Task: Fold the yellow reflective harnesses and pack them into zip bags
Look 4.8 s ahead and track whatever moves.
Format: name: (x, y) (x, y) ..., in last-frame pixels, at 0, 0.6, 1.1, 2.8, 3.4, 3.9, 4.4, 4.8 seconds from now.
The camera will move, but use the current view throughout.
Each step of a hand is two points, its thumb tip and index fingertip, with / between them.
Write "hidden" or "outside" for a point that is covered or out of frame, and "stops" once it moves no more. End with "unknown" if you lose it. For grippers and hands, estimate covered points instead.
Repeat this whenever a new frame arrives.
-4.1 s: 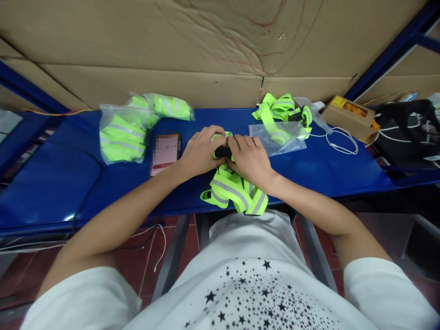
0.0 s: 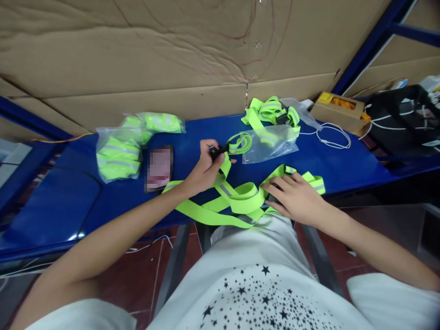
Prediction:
yellow reflective harness: (241, 195) (249, 184) (239, 172) (249, 159) (242, 175) (242, 175) (243, 157) (238, 145)
left hand: (227, 155)/(215, 150) (260, 181)/(252, 156) (229, 144)/(217, 124) (122, 107)/(114, 82) (231, 159)/(238, 139) (232, 155)/(242, 136) (235, 152)/(233, 88) (228, 98)/(236, 98)
right hand: (270, 198)/(266, 187) (257, 165)/(259, 164) (251, 199)/(258, 194) (378, 127)/(386, 117) (262, 161)/(251, 140) (256, 157)/(248, 142) (249, 124)/(244, 87) (255, 93)/(229, 40)

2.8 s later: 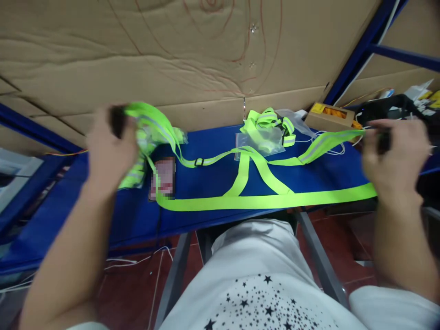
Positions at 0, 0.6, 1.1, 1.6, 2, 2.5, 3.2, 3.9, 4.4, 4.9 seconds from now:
yellow reflective harness: (247, 167) (242, 182) (241, 182) (241, 165) (235, 156) (230, 169) (230, 180) (229, 181) (228, 179) (224, 176)
left hand: (133, 124)/(127, 103) (231, 167)/(237, 148) (231, 164)/(240, 145) (234, 161)/(230, 105) (224, 118)/(232, 115) (217, 108)/(224, 123) (227, 145)/(222, 131) (235, 155)/(230, 141) (230, 152)/(223, 140) (225, 148)/(215, 135)
right hand: (365, 134)/(372, 125) (260, 168)/(249, 149) (255, 165)/(246, 151) (246, 136)/(240, 103) (248, 113)/(225, 70) (224, 129)/(221, 122) (224, 146)/(224, 138) (224, 142)/(225, 138) (222, 151)/(217, 132) (214, 158)/(214, 144)

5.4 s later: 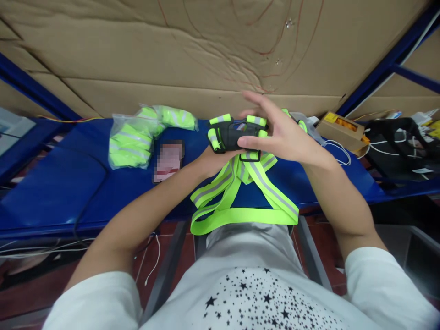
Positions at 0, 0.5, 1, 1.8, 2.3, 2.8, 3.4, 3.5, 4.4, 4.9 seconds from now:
yellow reflective harness: (241, 172) (243, 169) (252, 148) (251, 168) (248, 169) (239, 152) (226, 139) (232, 142) (243, 155) (243, 158)
left hand: (252, 149)/(246, 141) (263, 160)/(268, 148) (276, 152)/(280, 143) (264, 154)/(271, 149) (232, 134)/(247, 139) (231, 131)/(240, 125) (219, 118)/(225, 98) (232, 131)/(237, 114) (253, 155)/(257, 142) (245, 153)/(256, 149)
right hand: (240, 149)/(235, 105) (241, 131)/(239, 114) (252, 104)/(242, 86) (264, 143)/(257, 115) (255, 139)/(238, 134) (261, 138)/(245, 126) (244, 163)/(244, 168) (252, 165)/(245, 167) (245, 129)/(242, 112) (258, 145)/(241, 146)

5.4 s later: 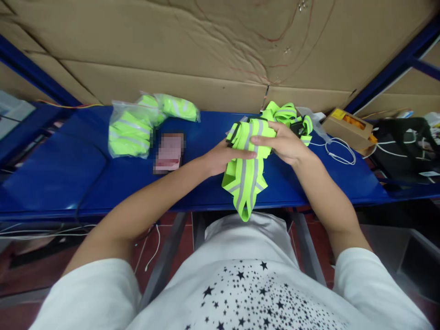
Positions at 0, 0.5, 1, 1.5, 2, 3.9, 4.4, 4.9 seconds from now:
yellow reflective harness: (247, 160) (249, 150) (246, 151) (248, 151) (257, 136) (247, 140) (245, 145) (246, 131)
left hand: (257, 156)/(259, 143) (233, 120)/(255, 133) (253, 155)/(253, 133) (253, 159)/(249, 131) (253, 157)/(259, 146) (252, 148)/(248, 140) unknown
right hand: (253, 138)/(249, 131) (258, 141)/(245, 129) (247, 149)/(242, 120) (249, 150)/(241, 128) (255, 120)/(249, 96) (245, 133)/(243, 112) (241, 139)/(244, 127) (245, 137)/(240, 122)

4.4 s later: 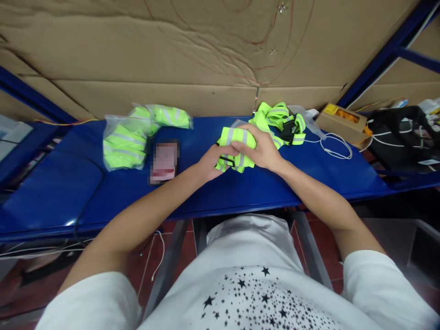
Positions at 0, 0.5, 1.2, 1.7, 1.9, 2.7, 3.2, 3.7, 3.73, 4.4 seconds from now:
yellow reflective harness: (237, 148) (236, 136) (224, 136) (238, 140) (239, 143) (269, 113) (270, 118) (266, 119) (266, 118) (256, 140)
clear plastic zip bag: (239, 124) (239, 124) (239, 124) (241, 129) (242, 131) (244, 136) (240, 130) (221, 150) (222, 150) (222, 143)
right hand: (232, 143)/(235, 131) (236, 141)/(230, 126) (234, 150)/(222, 130) (237, 155)/(234, 122) (238, 154)/(232, 133) (271, 105)/(264, 107) (272, 105)/(269, 109) (270, 110)/(264, 111) (269, 110)/(264, 111) (253, 134)/(251, 133)

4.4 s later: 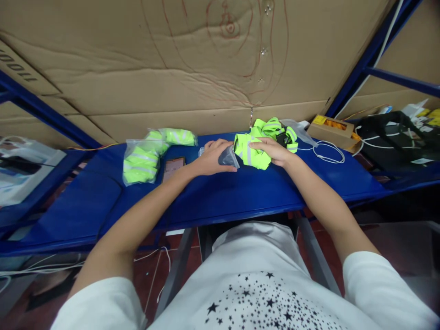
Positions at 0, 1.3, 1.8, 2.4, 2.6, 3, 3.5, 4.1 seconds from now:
yellow reflective harness: (252, 151) (250, 162) (254, 165) (259, 153) (255, 158) (256, 164) (249, 162) (246, 160)
clear plastic zip bag: (223, 156) (213, 165) (213, 157) (223, 158) (219, 155) (222, 160) (211, 156) (214, 152)
left hand: (238, 171)/(235, 145) (238, 169)/(241, 162) (236, 165)/(237, 146) (238, 167)/(234, 141) (241, 167)/(236, 140) (243, 185)/(244, 147) (245, 181)/(246, 145) (241, 177)/(253, 141)
right hand: (248, 146)/(247, 146) (247, 157)/(246, 157) (250, 162)/(247, 160) (253, 150)/(247, 148) (251, 154)/(246, 150) (250, 163)/(249, 161) (239, 161)/(241, 153) (237, 154)/(245, 141)

